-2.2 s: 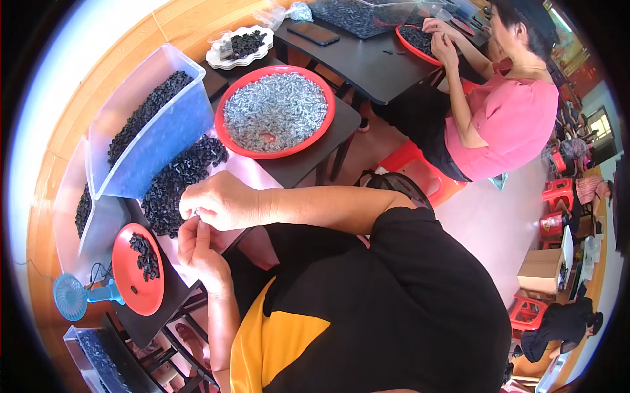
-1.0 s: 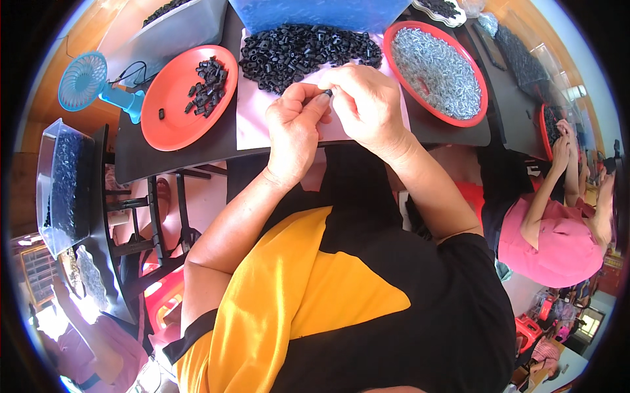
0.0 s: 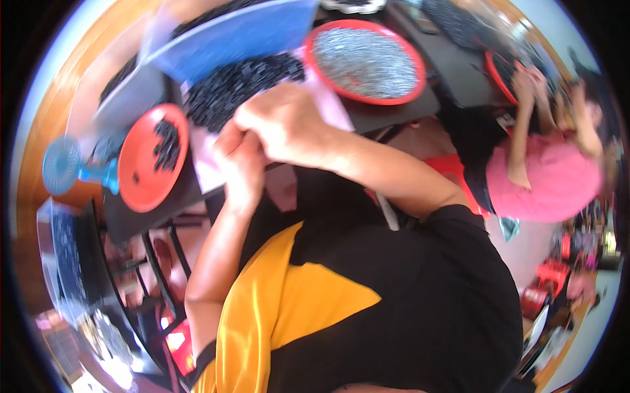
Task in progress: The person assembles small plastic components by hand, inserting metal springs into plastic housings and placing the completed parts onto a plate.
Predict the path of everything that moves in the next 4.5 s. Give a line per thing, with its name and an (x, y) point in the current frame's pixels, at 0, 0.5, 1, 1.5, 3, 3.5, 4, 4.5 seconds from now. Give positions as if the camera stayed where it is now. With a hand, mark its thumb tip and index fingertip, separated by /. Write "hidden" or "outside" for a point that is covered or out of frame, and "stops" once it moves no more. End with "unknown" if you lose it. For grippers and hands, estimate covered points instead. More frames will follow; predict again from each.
left hand: (253, 129)/(260, 124) (239, 132)/(242, 122) (237, 137)/(242, 122) (234, 139)/(241, 124) (238, 129)/(247, 128) (255, 124)/(266, 124) (262, 126)/(269, 126) (266, 128)/(273, 132)
right hand: (249, 137)/(250, 127) (236, 141)/(241, 128) (241, 146)/(244, 134) (244, 151)/(243, 136) (244, 147)/(245, 129) (265, 125)/(252, 118) (272, 112)/(259, 109) (261, 130)/(255, 124)

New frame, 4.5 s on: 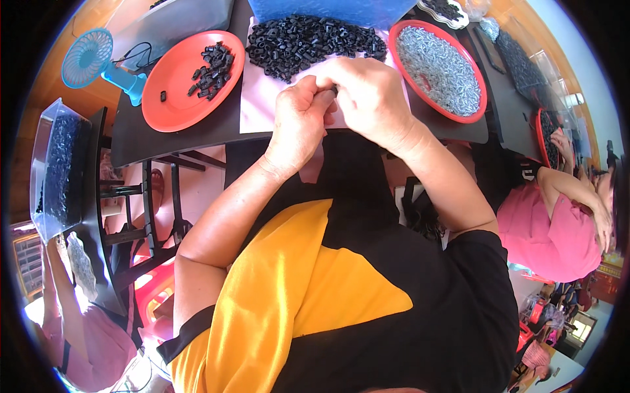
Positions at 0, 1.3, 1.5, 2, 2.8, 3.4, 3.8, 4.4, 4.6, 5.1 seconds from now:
left hand: (331, 90)/(334, 97) (225, 57)/(234, 56) (216, 62)/(215, 52) (340, 78)/(339, 72) (310, 45)/(315, 34) (300, 46)/(303, 39) (321, 53)/(323, 47) (334, 59)/(336, 56) (334, 57)/(336, 54) (334, 64)/(336, 59)
right hand: (330, 89)/(330, 80) (387, 75)/(392, 60) (396, 84)/(401, 75) (391, 87)/(394, 79) (350, 87)/(357, 82) (352, 87)/(360, 87) (365, 82)/(374, 81) (378, 83)/(387, 81) stops

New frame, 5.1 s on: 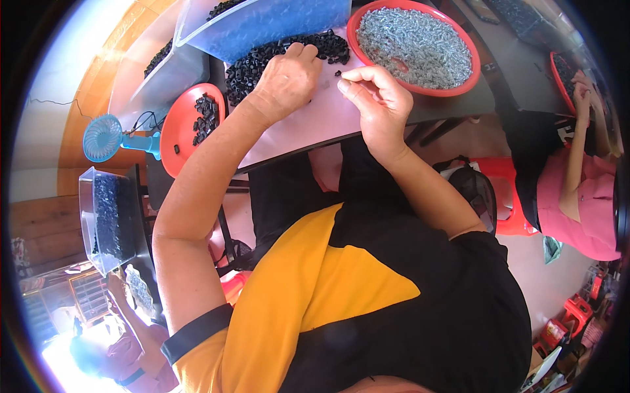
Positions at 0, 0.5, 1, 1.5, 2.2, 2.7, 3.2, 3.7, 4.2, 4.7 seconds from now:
small black plastic housing: (310, 101) (310, 101) (311, 98) (311, 95) (315, 100) (305, 103) (291, 98) (284, 93) (263, 102) (266, 98)
left hand: (310, 78)/(309, 73) (319, 66)/(321, 70) (309, 80)/(317, 79) (311, 99)/(309, 93) (310, 100)/(319, 100) (302, 109)/(304, 107) (287, 102)/(293, 101) (281, 98)/(286, 93) (257, 106)/(262, 100) (261, 101)/(265, 98)
right hand: (342, 85)/(348, 81) (330, 73)/(330, 62) (321, 80)/(320, 74) (324, 88)/(327, 82) (316, 104)/(311, 93) (322, 71)/(315, 69) (307, 81)/(310, 78) (304, 91)/(303, 89) (292, 121)/(293, 115) (294, 117)/(295, 110)

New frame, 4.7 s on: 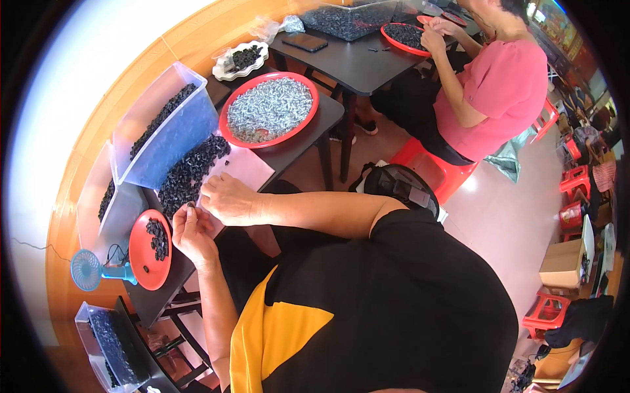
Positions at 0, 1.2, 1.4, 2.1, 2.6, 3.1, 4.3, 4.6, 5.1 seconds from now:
small black plastic housing: (190, 204) (208, 196) (214, 196) (212, 202) (214, 199) (210, 194) (208, 196) stops
left hand: (188, 208)/(190, 205) (208, 199)/(209, 198) (213, 200)/(212, 197) (210, 206)/(213, 205) (215, 206)/(216, 203) (211, 199)/(208, 195) (213, 200)/(213, 196) (214, 200)/(214, 199) (215, 201)/(215, 202)
right hand: (215, 210)/(214, 205) (227, 199)/(223, 196) (228, 198)/(225, 195) (226, 207)/(225, 199) (226, 184)/(212, 178) (214, 186)/(202, 178) (205, 190)/(193, 193) (206, 188)/(194, 191) (209, 194)/(197, 195)

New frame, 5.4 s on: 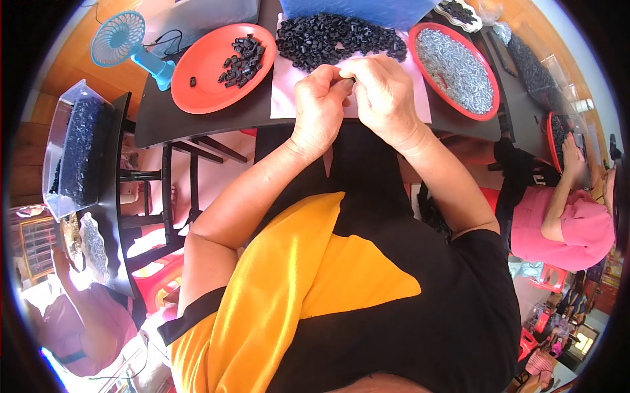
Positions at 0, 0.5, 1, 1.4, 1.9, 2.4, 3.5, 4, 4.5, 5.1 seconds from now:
small black plastic housing: (352, 80) (356, 83) (358, 83) (358, 86) (359, 89) hidden hidden (367, 95) (369, 92) hidden
left hand: (350, 82)/(350, 84) (351, 83)/(354, 86) (354, 86)/(357, 89) (357, 90)/(358, 93) (357, 90)/(358, 94) (357, 84)/(362, 86) (358, 92)/(363, 98) (364, 91)/(366, 97) (366, 95)/(367, 99) (364, 101)/(364, 106)
right hand: (348, 85)/(349, 76) (355, 88)/(350, 73) (368, 77)/(359, 67) (368, 86)/(356, 87) (370, 87)/(355, 82) (366, 92)/(355, 77) (363, 105)/(356, 88) (375, 97)/(370, 85) (379, 82)/(371, 74) (362, 101)/(362, 93)

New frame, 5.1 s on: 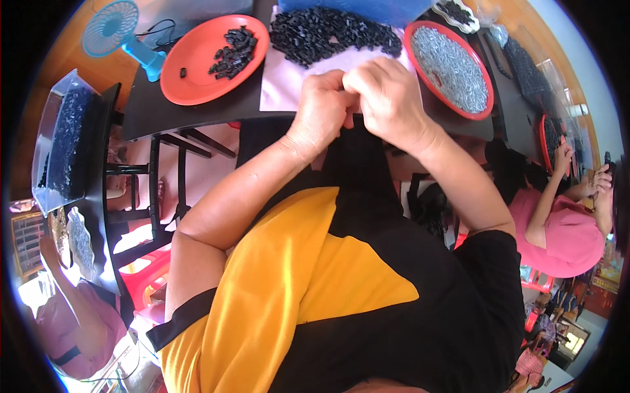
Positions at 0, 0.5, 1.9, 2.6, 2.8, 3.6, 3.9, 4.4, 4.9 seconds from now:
small black plastic housing: hidden hidden (356, 81) (372, 76) (377, 74) hidden hidden (367, 80) hidden
left hand: (356, 96)/(357, 101) (353, 84)/(358, 90) (352, 82)/(354, 86) (369, 83)/(369, 88) (371, 83)/(372, 86) (352, 83)/(355, 89) (339, 78)/(345, 82) (362, 82)/(362, 88) (362, 81)/(362, 88)
right hand: (355, 96)/(355, 88) (360, 92)/(349, 76) (368, 74)/(360, 68) (376, 71)/(372, 67) (384, 67)/(377, 61) (350, 81)/(352, 76) (338, 77)/(339, 75) (368, 78)/(366, 68) (354, 87)/(354, 74)

